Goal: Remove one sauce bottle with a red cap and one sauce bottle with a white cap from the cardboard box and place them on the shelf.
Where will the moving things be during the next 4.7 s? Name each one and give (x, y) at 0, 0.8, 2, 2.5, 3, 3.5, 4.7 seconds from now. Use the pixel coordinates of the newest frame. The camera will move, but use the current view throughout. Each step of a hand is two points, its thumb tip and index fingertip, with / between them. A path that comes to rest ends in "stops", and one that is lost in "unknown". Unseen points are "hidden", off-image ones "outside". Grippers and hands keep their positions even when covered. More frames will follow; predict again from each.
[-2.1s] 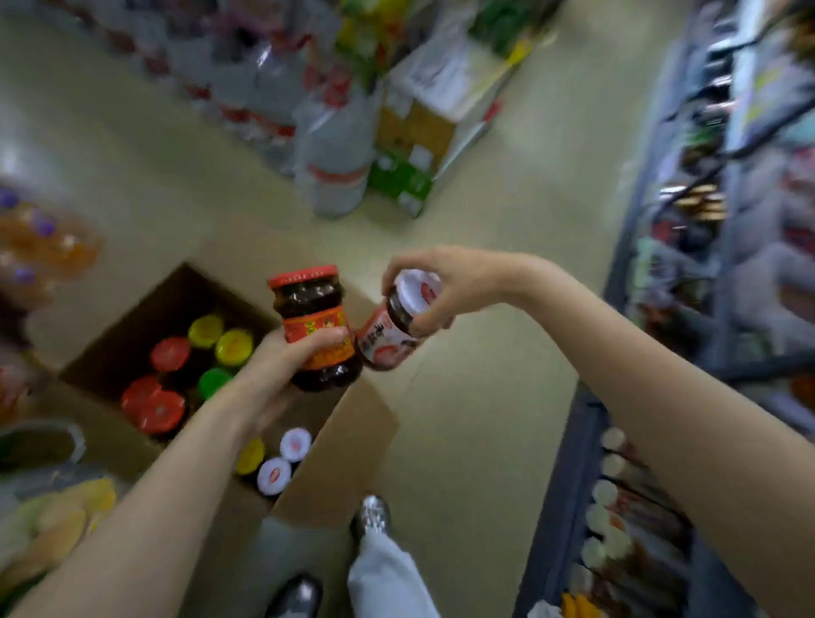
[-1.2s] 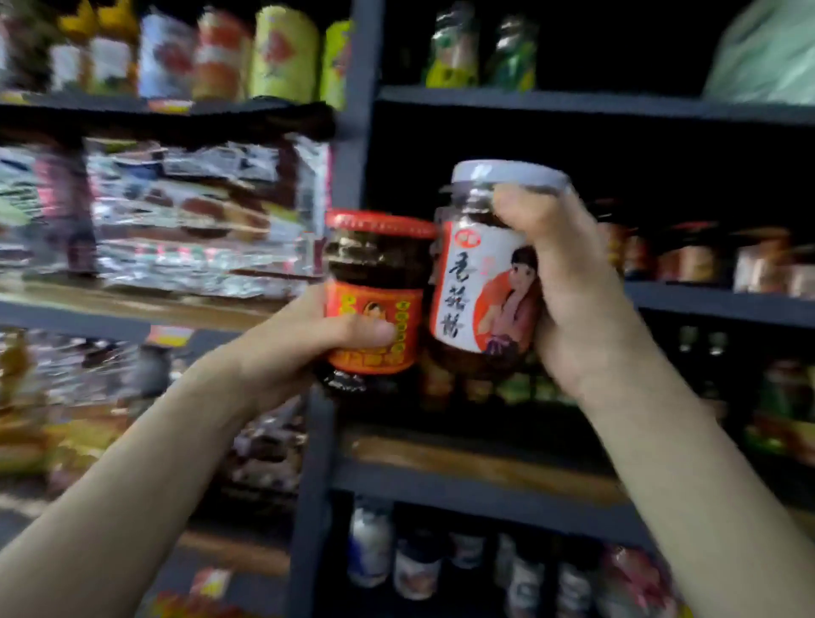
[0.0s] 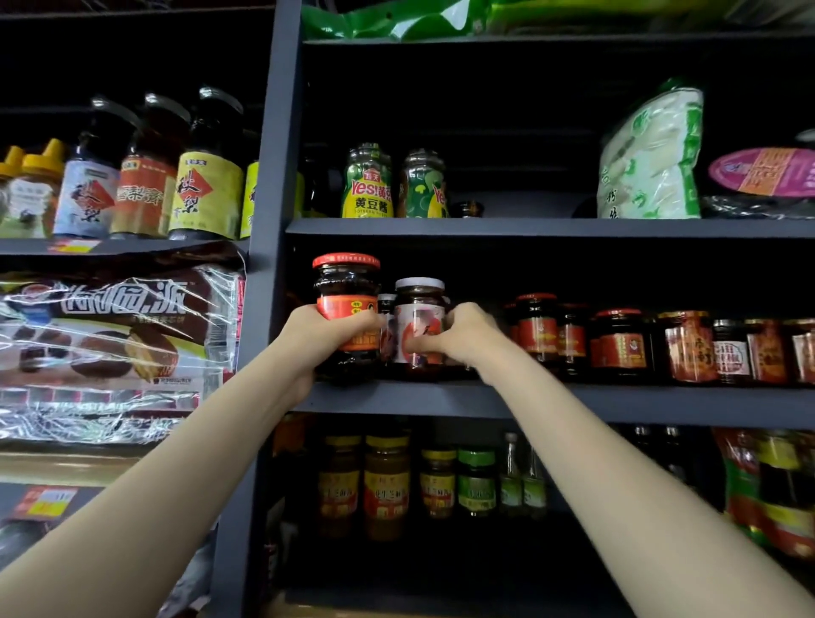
red-capped chili sauce jar: (348, 316) (519, 298) outside (749, 337) (743, 339) (679, 340) (659, 342)
white-capped jar with red and white label: (419, 327) (392, 329) stops
left hand: (390, 324)/(374, 317) (566, 327)/(543, 308) (754, 298)/(755, 306) (660, 315)/(664, 299) (701, 335)/(728, 275) (587, 322)/(600, 285) (634, 383)/(644, 351)
right hand: (397, 344)/(426, 339) (489, 304)/(495, 300) outside (727, 334)/(771, 285) (757, 353)/(737, 283) (666, 342)/(669, 291) (677, 318)/(655, 296)

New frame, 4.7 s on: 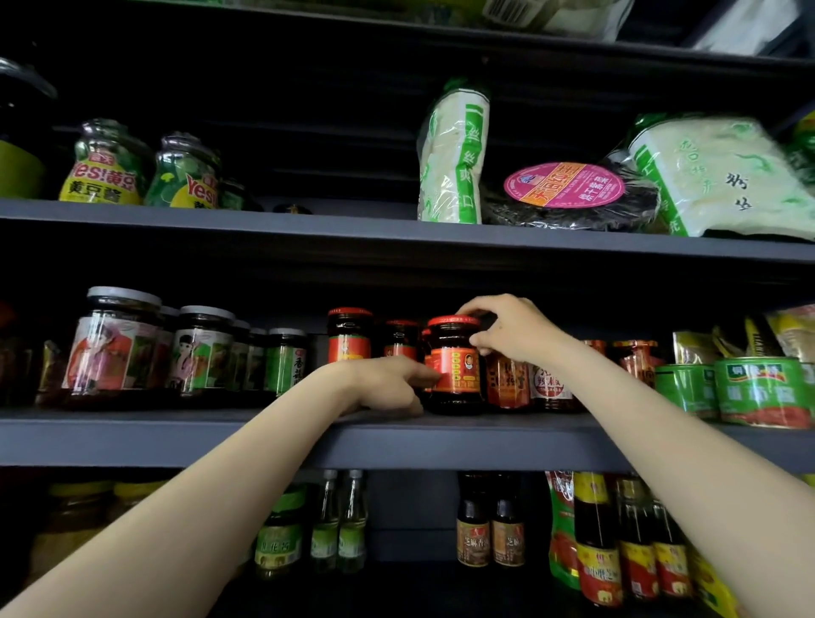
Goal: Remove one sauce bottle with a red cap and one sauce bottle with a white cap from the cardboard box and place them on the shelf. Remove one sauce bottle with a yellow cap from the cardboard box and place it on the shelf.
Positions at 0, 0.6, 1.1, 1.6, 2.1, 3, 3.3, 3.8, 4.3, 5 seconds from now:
left hand: (412, 411)/(441, 373) (395, 384)/(433, 354) outside unknown
right hand: (471, 336)/(454, 312) (461, 329)/(453, 309) outside unknown

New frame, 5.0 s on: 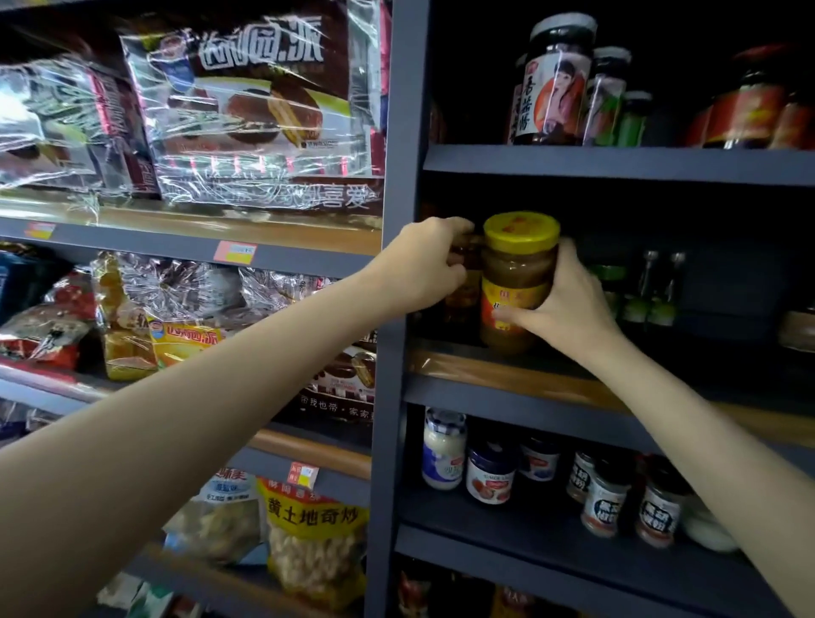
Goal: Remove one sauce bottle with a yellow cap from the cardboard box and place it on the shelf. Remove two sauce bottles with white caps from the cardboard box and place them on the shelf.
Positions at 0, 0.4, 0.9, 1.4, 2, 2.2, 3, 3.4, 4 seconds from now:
large yellow-capped sesame paste jar: (517, 282) (466, 279) (457, 281) (459, 282) (468, 288) stops
left hand: (456, 266)/(475, 219) (457, 306)/(465, 302) (489, 342)/(462, 302) (509, 364)/(475, 327) (221, 403)/(227, 374) outside unknown
right hand: (487, 311)/(527, 245) (460, 297)/(478, 277) (486, 316)/(461, 295) (497, 335)/(463, 300) (217, 353)/(196, 360) outside unknown

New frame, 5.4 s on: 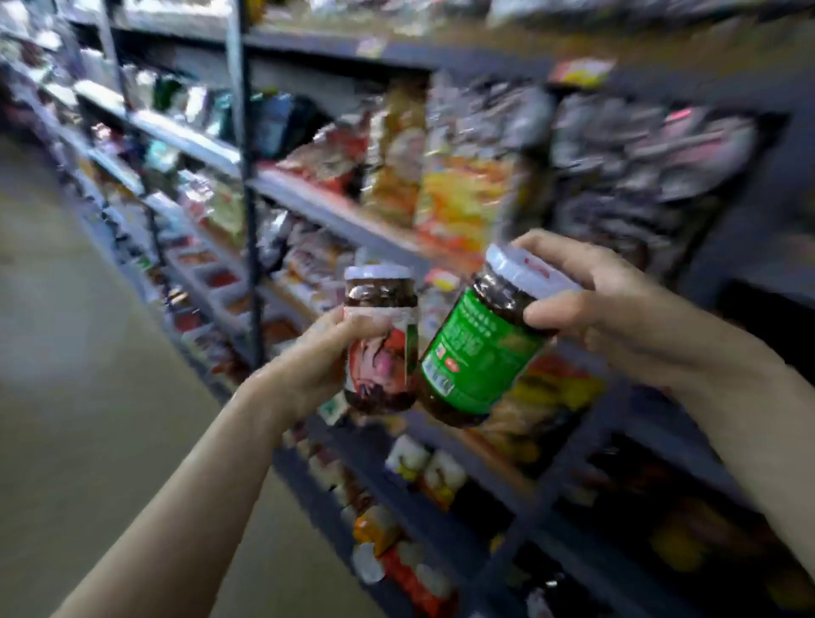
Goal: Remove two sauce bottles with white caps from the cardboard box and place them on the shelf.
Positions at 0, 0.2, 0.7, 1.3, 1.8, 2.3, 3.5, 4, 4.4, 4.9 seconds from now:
white-capped jar with red and white label: (379, 339) outside hidden outside outside outside outside outside outside outside
white-capped jar with green label: (490, 336) outside hidden hidden outside outside outside outside outside outside
left hand: (404, 347)/(419, 331) outside unknown
right hand: (531, 328)/(493, 283) outside unknown

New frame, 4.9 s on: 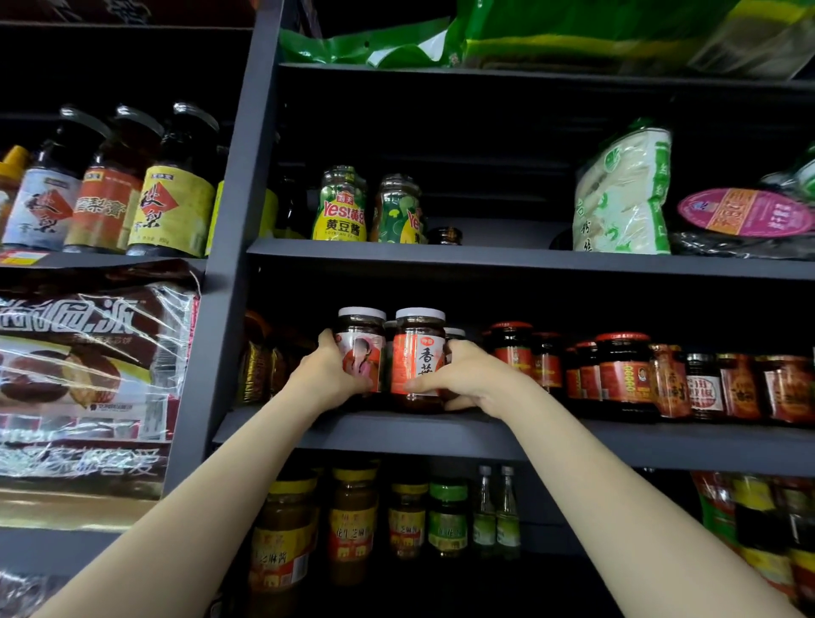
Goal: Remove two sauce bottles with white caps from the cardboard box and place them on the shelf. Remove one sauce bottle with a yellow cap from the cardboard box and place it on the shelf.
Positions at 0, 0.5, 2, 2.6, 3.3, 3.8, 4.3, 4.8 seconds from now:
white-capped jar with red and white label: (419, 358) (407, 359) hidden hidden hidden hidden (401, 349) (401, 349)
small yellow-capped sesame paste jar: hidden hidden hidden hidden hidden hidden outside (407, 564)

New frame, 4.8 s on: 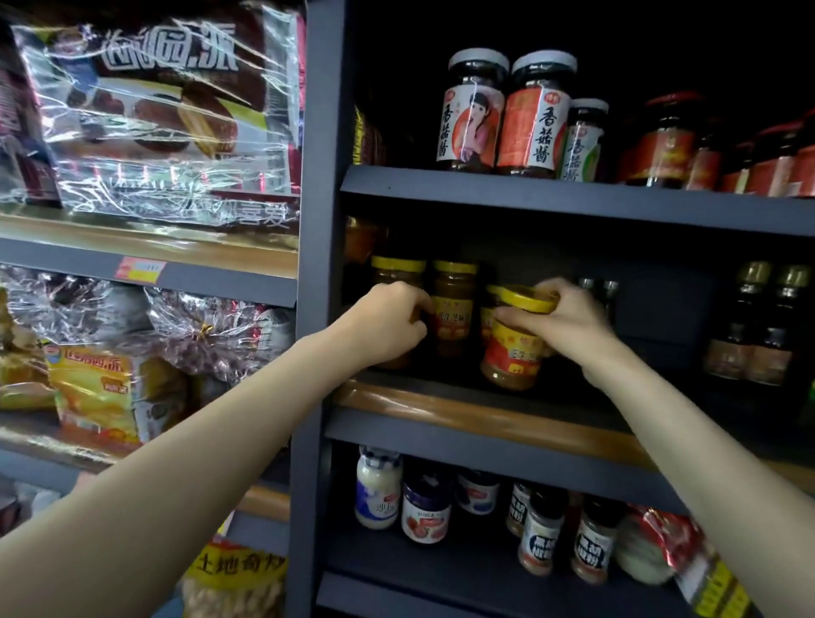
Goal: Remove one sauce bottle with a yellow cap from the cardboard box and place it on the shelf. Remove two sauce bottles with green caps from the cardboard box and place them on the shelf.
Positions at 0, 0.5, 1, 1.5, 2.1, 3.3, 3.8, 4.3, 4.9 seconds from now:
small yellow-capped sesame paste jar: (517, 336) (517, 340) (501, 326) stops
green-capped sauce jar: hidden hidden hidden hidden hidden hidden hidden (90, 394) outside
green-capped sauce jar: hidden hidden hidden hidden hidden hidden hidden (8, 439) outside
left hand: (423, 315)/(438, 292) (447, 319)/(463, 302) (434, 331)/(455, 307) (240, 381)/(267, 360) unknown
right hand: (492, 312)/(523, 287) (525, 325)/(526, 296) (519, 298)/(514, 297) (292, 373)/(280, 372) unknown

